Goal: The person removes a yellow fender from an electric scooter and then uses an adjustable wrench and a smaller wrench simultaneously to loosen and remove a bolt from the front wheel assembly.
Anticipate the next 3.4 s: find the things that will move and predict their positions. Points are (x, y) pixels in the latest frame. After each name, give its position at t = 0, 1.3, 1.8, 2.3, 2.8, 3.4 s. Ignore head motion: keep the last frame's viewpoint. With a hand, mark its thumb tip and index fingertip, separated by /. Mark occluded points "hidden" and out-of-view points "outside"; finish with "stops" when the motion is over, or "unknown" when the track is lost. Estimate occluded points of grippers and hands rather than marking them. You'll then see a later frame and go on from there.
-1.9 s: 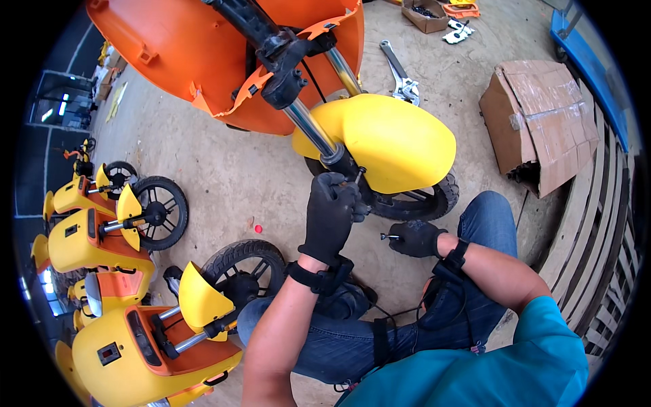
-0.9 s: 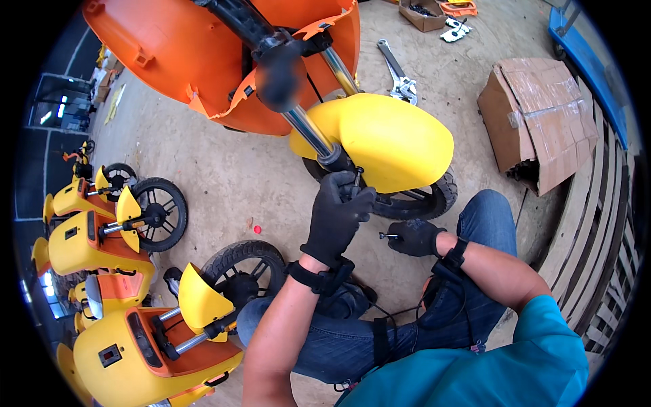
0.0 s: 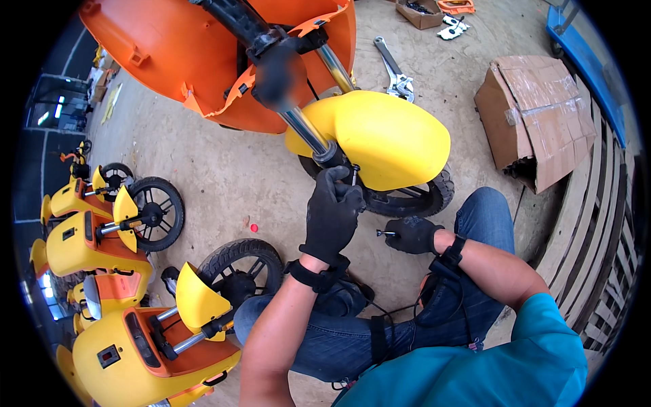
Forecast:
slim metal socket driver: (354, 178) (354, 178) (354, 178) (403, 212) hidden hidden
left hand: (356, 192)/(348, 175) (363, 175)/(353, 172) (365, 177)/(355, 181) (401, 223)/(396, 210) (399, 228)/(397, 209) (390, 203)/(390, 201)

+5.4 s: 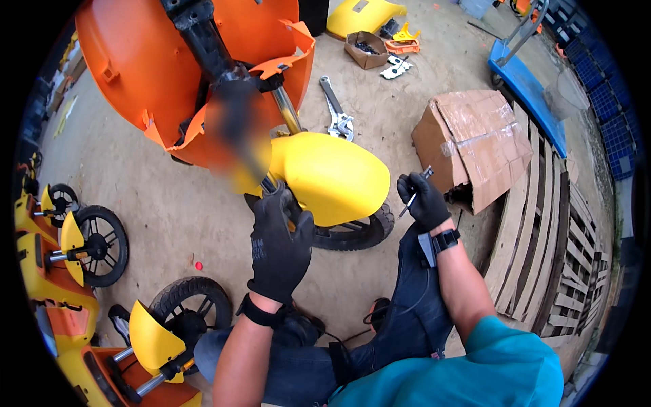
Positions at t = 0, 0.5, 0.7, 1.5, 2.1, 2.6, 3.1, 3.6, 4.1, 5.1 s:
slim metal socket driver: (413, 198) (403, 193) hidden hidden hidden (343, 287) (338, 279) stops
left hand: (308, 218)/(292, 194) (293, 201)/(282, 196) (268, 192)/(251, 194) (283, 217)/(275, 204) (299, 225)/(286, 226) (316, 231)/(304, 240) (335, 223)/(335, 228) (341, 211)/(340, 207) (341, 212)/(328, 209) (264, 180)/(270, 178)
right hand: (416, 175)/(411, 177) (391, 203)/(393, 204) (387, 230)/(387, 234) (347, 270)/(355, 268) (343, 270)/(349, 268) (335, 276)/(336, 271) (381, 158)/(377, 145) (386, 154)/(376, 133) (334, 162)/(333, 116) (310, 174)/(297, 123)

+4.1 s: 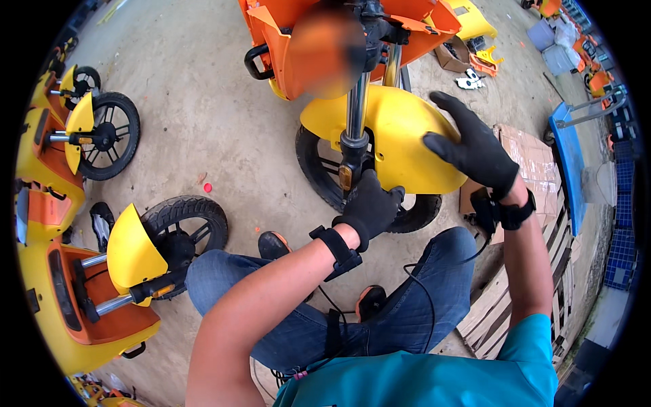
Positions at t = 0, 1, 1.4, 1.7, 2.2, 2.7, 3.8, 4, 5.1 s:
yellow front fender: (401, 136) (395, 134) (390, 134) (389, 146) (396, 139) (409, 121) (407, 140) (407, 138) (500, 177)
scooter front wheel and fork: (356, 173) (356, 173) (356, 173) (356, 173) (356, 173) (356, 173) (356, 173) (356, 173) (388, 171)
left hand: (398, 189)/(382, 180) (334, 124)/(337, 126) (332, 118)/(336, 117) (326, 120)/(330, 116) (329, 117)/(334, 119) (326, 106)/(333, 108) (343, 99)/(361, 106) (356, 111)/(369, 113) (347, 121)/(353, 108)
right hand: (429, 139)/(438, 97) (394, 139)/(394, 86) (385, 141)/(390, 84) (377, 133)/(386, 85) (434, 136)/(430, 135) (450, 143)/(442, 107) (383, 108)/(395, 70) (384, 105)/(391, 67) (548, 186)/(530, 169)

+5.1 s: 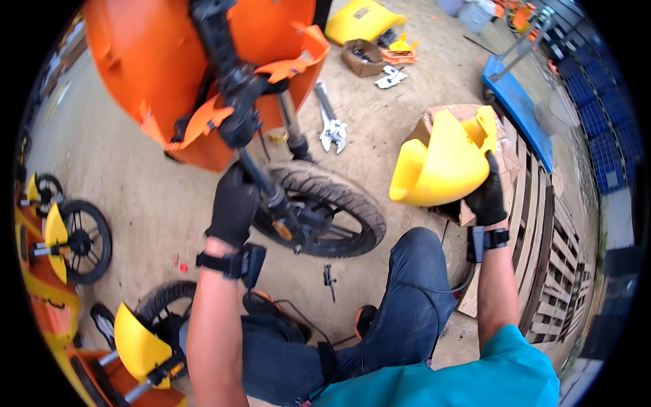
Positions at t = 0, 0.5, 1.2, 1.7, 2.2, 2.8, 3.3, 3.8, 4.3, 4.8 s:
yellow front fender: (444, 163) (389, 151) (362, 159) (406, 26) (436, 48) stops
scooter front wheel and fork: (313, 214) (323, 211) (325, 209) (324, 209) (326, 209) (326, 205) (329, 203) (329, 204) (321, 205) (320, 202)
left hand: (264, 182)/(267, 166) (280, 176)/(276, 169) (282, 179)/(279, 171) (283, 179)/(281, 171) (282, 182)/(279, 174) (277, 178)/(273, 169) (279, 177)/(277, 169) (277, 177)/(272, 169) (281, 175)/(278, 169) (283, 174)/(282, 169)
right hand: (490, 153)/(466, 144) (437, 153)/(417, 152) (409, 159)/(385, 159) (431, 58)/(418, 52) (433, 154)/(434, 155) (443, 176)/(454, 164) (438, 159)/(449, 140) (451, 186)/(464, 173) (439, 181)/(453, 178) (437, 180)/(449, 176)

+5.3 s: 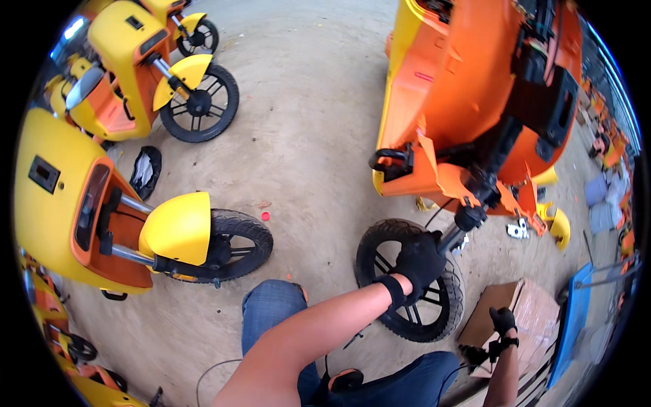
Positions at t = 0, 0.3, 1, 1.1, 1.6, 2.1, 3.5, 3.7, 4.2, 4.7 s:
scooter front wheel and fork: (409, 282) (411, 280) (407, 277) (408, 277) (421, 274) (452, 272) (464, 274) (465, 277) (466, 280) (471, 274)
left hand: (438, 250)/(435, 247) (447, 251)/(442, 251) (452, 253)/(446, 251) (452, 252)/(445, 247) (469, 254)/(463, 248) (494, 235)/(479, 233) (486, 235)/(485, 232) (485, 233)/(484, 225) (482, 230)/(480, 228) (471, 228)/(472, 220)
right hand: (488, 311)/(491, 311) (448, 301)/(468, 275) (445, 296)/(468, 279) (446, 296)/(468, 279) (459, 285)/(479, 266) (474, 258)/(493, 245) (478, 263)/(494, 258) (478, 264)/(494, 255) (499, 326)/(507, 328) (485, 334)/(494, 332)

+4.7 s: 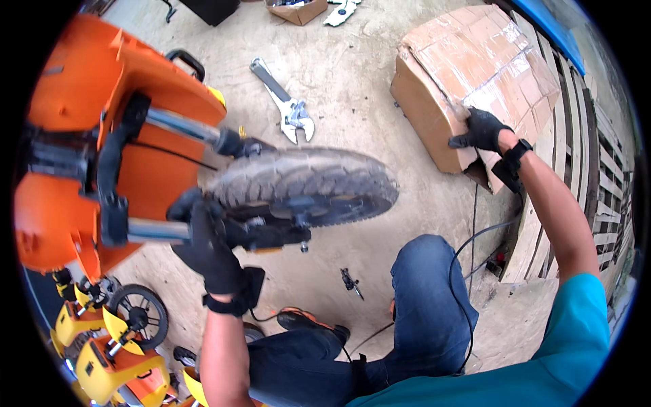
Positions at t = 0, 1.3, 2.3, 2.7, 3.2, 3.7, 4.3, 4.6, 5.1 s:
scooter front wheel and fork: (297, 193) (282, 187) (300, 196) (284, 196) (293, 206) (294, 198) (326, 166) (307, 181) (301, 203)
black-handled adjustable wrench: (282, 98) (282, 98) (282, 98) (282, 98) (282, 98) (282, 98) (277, 93) (275, 91) (249, 33)
left hand: (202, 204)/(194, 194) (221, 243)/(228, 245) (241, 259)/(249, 263) (227, 229)/(236, 231) (216, 229)/(227, 238) (215, 214)/(219, 224) (227, 227)/(233, 231) (211, 220)/(219, 228) (325, 286)/(329, 294)
right hand: (453, 145)/(464, 120) (459, 163)/(470, 146) (425, 70)/(428, 50) (423, 54)/(424, 45) (420, 46)/(414, 51) (294, 61)/(278, 62) (287, 99)/(277, 105) (284, 96)/(282, 100) (272, 21)/(265, 22)

